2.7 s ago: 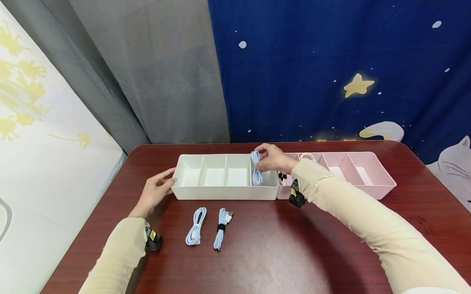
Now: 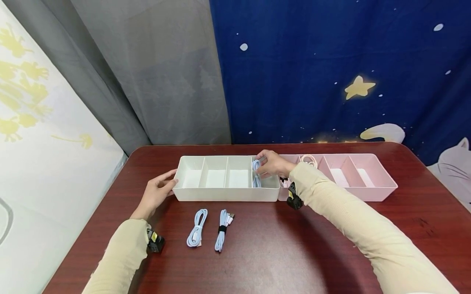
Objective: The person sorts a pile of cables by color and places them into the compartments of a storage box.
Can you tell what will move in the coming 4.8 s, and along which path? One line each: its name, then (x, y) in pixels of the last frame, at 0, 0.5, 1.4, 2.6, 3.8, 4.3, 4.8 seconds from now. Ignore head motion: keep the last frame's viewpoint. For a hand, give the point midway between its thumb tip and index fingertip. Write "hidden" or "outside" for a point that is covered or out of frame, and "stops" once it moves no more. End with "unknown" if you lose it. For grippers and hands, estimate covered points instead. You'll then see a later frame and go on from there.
right hand: (252, 167) (252, 167) (252, 166) (254, 173) (244, 192) (240, 202) (236, 210)

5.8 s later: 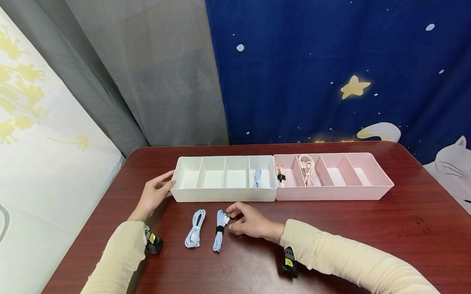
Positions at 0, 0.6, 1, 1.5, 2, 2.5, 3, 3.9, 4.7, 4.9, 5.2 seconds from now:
right hand: (224, 222) (220, 220) (219, 218) (215, 217) (213, 219) (213, 221) (213, 221) (215, 221) (217, 220) stops

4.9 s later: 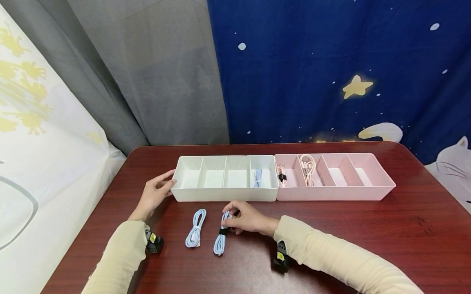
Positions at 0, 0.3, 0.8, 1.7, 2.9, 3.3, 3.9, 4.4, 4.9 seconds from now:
light blue cable with black strap: (223, 231) (224, 231) (223, 230) (223, 233) (228, 240) (229, 237) (232, 232) (235, 223) (236, 213)
right hand: (218, 220) (219, 220) (220, 220) (220, 223) (222, 228) (223, 226) (225, 221) (227, 213) (229, 201)

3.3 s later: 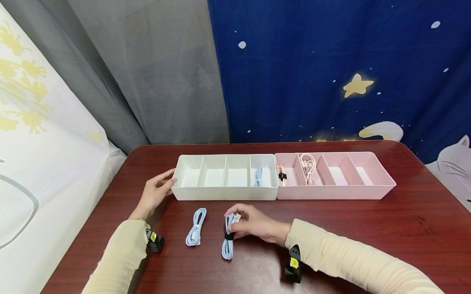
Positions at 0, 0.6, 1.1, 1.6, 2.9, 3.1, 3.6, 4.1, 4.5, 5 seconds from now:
light blue cable with black strap: (229, 236) (232, 230) (235, 222) (236, 212) (239, 183) (238, 178) (235, 169) (238, 164) (237, 165) (235, 167)
right hand: (223, 225) (225, 220) (227, 212) (229, 200) (231, 172) (230, 168) (227, 160) (231, 154) (231, 155) (229, 157)

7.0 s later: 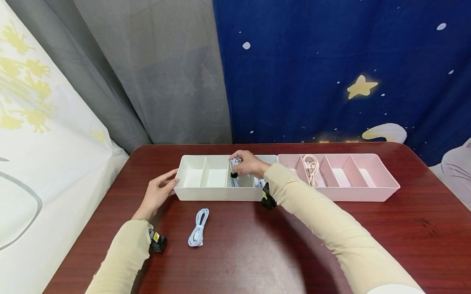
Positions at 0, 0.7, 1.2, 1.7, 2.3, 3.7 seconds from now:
light blue cable with black strap: (235, 174) (233, 175) (233, 175) (233, 178) (234, 180) (239, 182)

